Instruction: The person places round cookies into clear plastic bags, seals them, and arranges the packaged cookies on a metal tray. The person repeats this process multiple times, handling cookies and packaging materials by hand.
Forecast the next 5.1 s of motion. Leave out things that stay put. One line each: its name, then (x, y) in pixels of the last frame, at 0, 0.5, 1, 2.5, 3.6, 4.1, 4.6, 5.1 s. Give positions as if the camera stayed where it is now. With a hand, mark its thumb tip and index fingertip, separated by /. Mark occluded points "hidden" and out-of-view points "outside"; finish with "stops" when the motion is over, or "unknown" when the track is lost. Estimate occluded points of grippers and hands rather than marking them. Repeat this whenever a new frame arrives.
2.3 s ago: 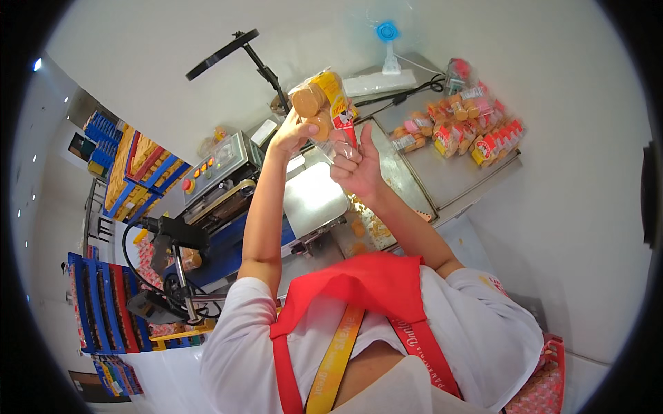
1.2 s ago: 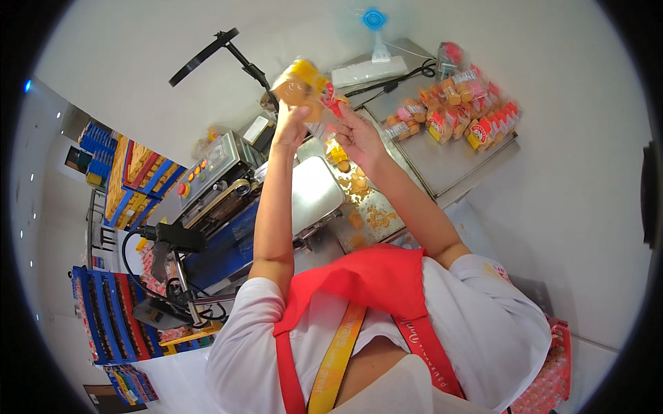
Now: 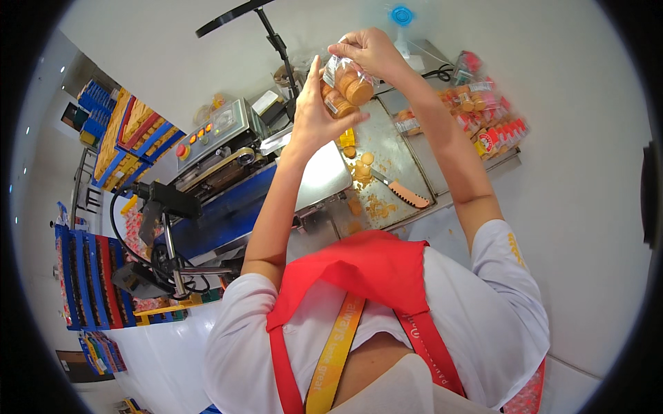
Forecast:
clear bag of round cookies with red and yellow label: (345, 86) (327, 109) (318, 129) (325, 98) (321, 111) (313, 139) (309, 148) (294, 164)
left hand: (365, 119)/(320, 59) (294, 101)/(329, 97) (293, 115)/(321, 111) (346, 120)/(333, 93) (279, 139)/(311, 100) (321, 153)/(297, 126) (316, 161)/(296, 136) (298, 169)/(275, 152)
right hand: (331, 51)/(341, 58) (333, 77)/(337, 75) (340, 97)/(329, 97) (360, 106)/(356, 115) (340, 94)/(344, 96) (351, 112)/(343, 120) (348, 118)/(343, 125) (337, 148)/(315, 143)

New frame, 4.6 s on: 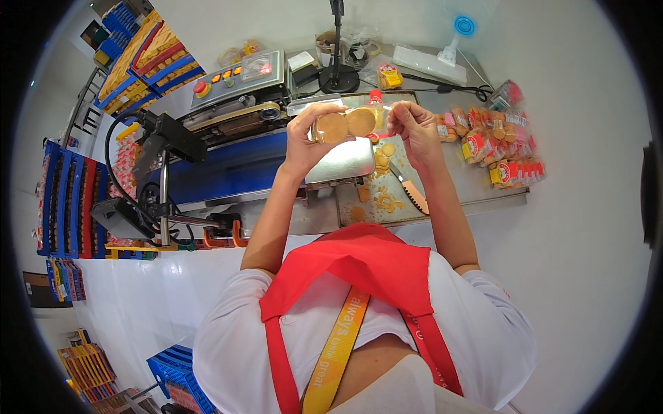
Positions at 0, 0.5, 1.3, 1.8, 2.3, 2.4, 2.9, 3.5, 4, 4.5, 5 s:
clear bag of round cookies with red and yellow label: (350, 123) (328, 134) (318, 140) (315, 155) (310, 128) (321, 119) (330, 117) (329, 107) (332, 116) (331, 118) (330, 122)
left hand: (352, 138)/(341, 107) (331, 141)/(312, 116) (332, 153)/(305, 117) (324, 167)/(312, 123) (300, 128)/(282, 104) (305, 123)/(287, 103) (317, 116)/(311, 108) (312, 99)/(312, 95) (313, 105)/(314, 102) (313, 100)/(312, 99) (311, 107)/(309, 105)
right hand: (400, 107)/(391, 112) (378, 132)/(359, 121) (357, 153)/(346, 134) (347, 185)/(331, 153) (371, 132)/(381, 111) (338, 143)/(355, 113) (344, 119)/(354, 106) (353, 100)/(352, 98) (349, 99)/(350, 97) (349, 93)/(347, 93) (344, 103)/(344, 100)

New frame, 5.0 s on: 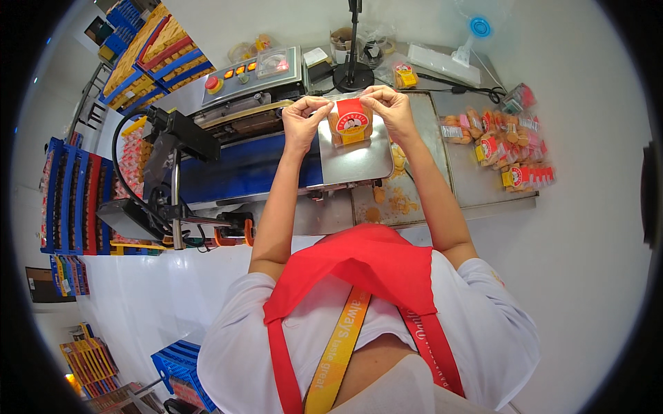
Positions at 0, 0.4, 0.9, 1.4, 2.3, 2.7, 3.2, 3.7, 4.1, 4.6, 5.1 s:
clear bag of round cookies with red and yellow label: (350, 122) (353, 121) (346, 139) (340, 125) (300, 140) (291, 135) (240, 165) stops
clear bag of round cookies with red and yellow label: (456, 129) (456, 129) (456, 129) (456, 129) (456, 129) (464, 130) (438, 103) (402, 121) (391, 128) (417, 115) (413, 84)
left hand: (330, 106)/(328, 104) (330, 105)/(326, 103) (323, 109)/(307, 98) (320, 103)/(321, 100) (298, 148)/(290, 125) (279, 150)/(271, 130) (362, 133)/(353, 103) (374, 99)/(397, 105) (374, 107)/(403, 115) (378, 102)/(384, 84) (416, 104)/(365, 51)
right hand: (364, 103)/(364, 99) (365, 97)/(363, 96) (364, 106)/(374, 91) (350, 101)/(355, 96) (292, 122)/(303, 116) (447, 129)/(447, 122) (463, 89)/(464, 92) (444, 79)/(436, 82) (433, 86)/(429, 87) (423, 68)/(419, 76) (441, 89)/(416, 85)

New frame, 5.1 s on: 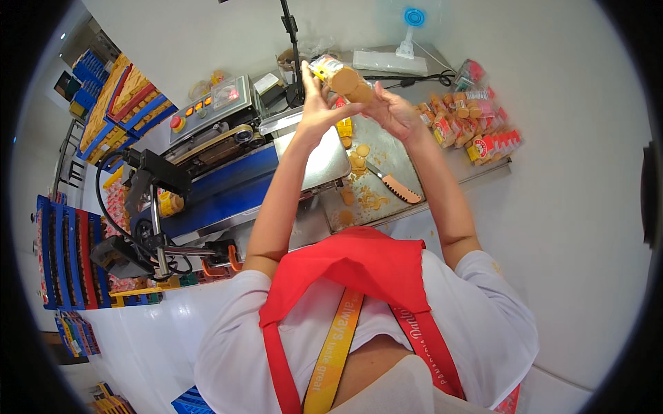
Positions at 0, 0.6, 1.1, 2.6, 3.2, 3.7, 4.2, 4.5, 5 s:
clear bag of round cookies with red and yellow label: (341, 81) (365, 115) (301, 123) (299, 156) (293, 135) (291, 139) (262, 152) (255, 150) (223, 157)
clear bag of round cookies with red and yellow label: (416, 119) (416, 119) (416, 119) (416, 119) (416, 119) (416, 119) (416, 119) (416, 119) (412, 102)
left hand: (354, 100)/(302, 64) (346, 109)/(338, 81) (300, 127)/(284, 108) (286, 134)/(284, 132) (278, 120)/(275, 116) (279, 121)/(278, 117) (263, 162)/(252, 146) (251, 168)/(240, 151) (247, 158)/(234, 142)
right hand: (379, 81)/(356, 84) (342, 81)/(346, 80) (321, 130)/(335, 113) (317, 123)/(318, 121) (305, 113)/(308, 108) (292, 122)/(294, 119) (254, 141)/(264, 136) (370, 110)/(367, 107) (417, 92)/(420, 93)

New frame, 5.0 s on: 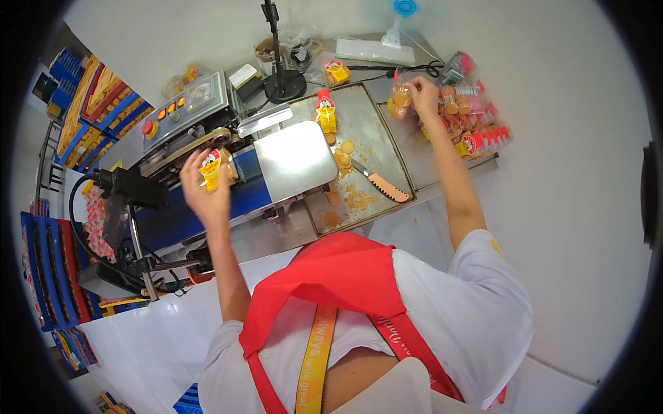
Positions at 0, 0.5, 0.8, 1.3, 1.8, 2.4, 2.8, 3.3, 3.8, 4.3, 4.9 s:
clear bag of round cookies with red and yellow label: (401, 97) (334, 112) (323, 133) (294, 122) (288, 123) (284, 142) (282, 143) (281, 163) (283, 160) (282, 162) (279, 150)
left hand: (226, 167)/(212, 150) (343, 125)/(323, 88) (318, 130)/(335, 112) (277, 125)/(287, 95) (284, 132)/(268, 105) (276, 138)/(266, 132) (270, 133)/(266, 128) (266, 138)/(268, 133) (266, 136)/(267, 133) (267, 143)/(266, 138) (259, 124)/(248, 120)
right hand: (406, 86)/(409, 86) (362, 62)/(362, 63) (335, 94)/(339, 91) (320, 79)/(308, 87) (317, 112)/(307, 91) (303, 128)/(306, 112) (305, 120)/(305, 117) (311, 130)/(304, 131) (301, 128)/(297, 125) (295, 124)/(294, 125) (290, 111)/(293, 107)

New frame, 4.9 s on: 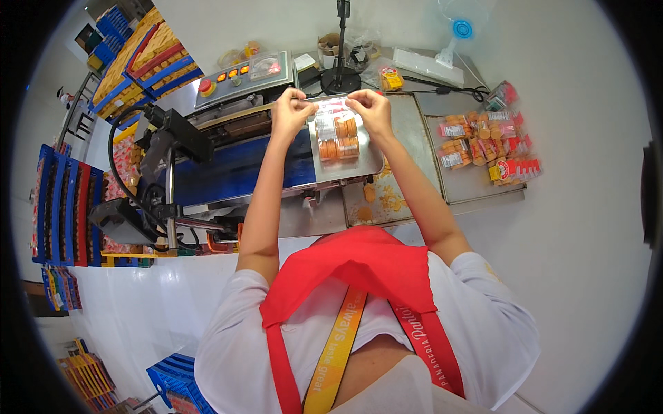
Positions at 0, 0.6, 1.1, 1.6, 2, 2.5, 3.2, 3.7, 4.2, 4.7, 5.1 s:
clear bag of round cookies with red and yellow label: (337, 132) (331, 129) (297, 139) (282, 139) (254, 145) (254, 145) (254, 145) (254, 145) (254, 145) hidden hidden
clear bag of round cookies with red and yellow label: (455, 154) (455, 154) (455, 154) (461, 152) (446, 129) (354, 107) (364, 127) (378, 111) (354, 124) (351, 126) (351, 142)
left hand: (317, 107)/(307, 102) (311, 104)/(312, 100) (294, 140)/(284, 120) (267, 146)/(257, 127) (335, 135)/(326, 103) (323, 100)/(348, 97) (328, 101)/(358, 99) (335, 94)/(338, 84) (330, 121)/(316, 107) (321, 116)/(319, 114) (318, 122)/(324, 119)
right hand: (349, 102)/(352, 100) (335, 108)/(336, 105) (287, 123)/(299, 116) (447, 159)/(447, 155) (459, 120)/(460, 119) (418, 74)/(390, 84) (350, 82)/(357, 79) (363, 84)/(373, 68) (356, 116)/(364, 106) (359, 113)/(359, 111) (364, 117)/(359, 117)

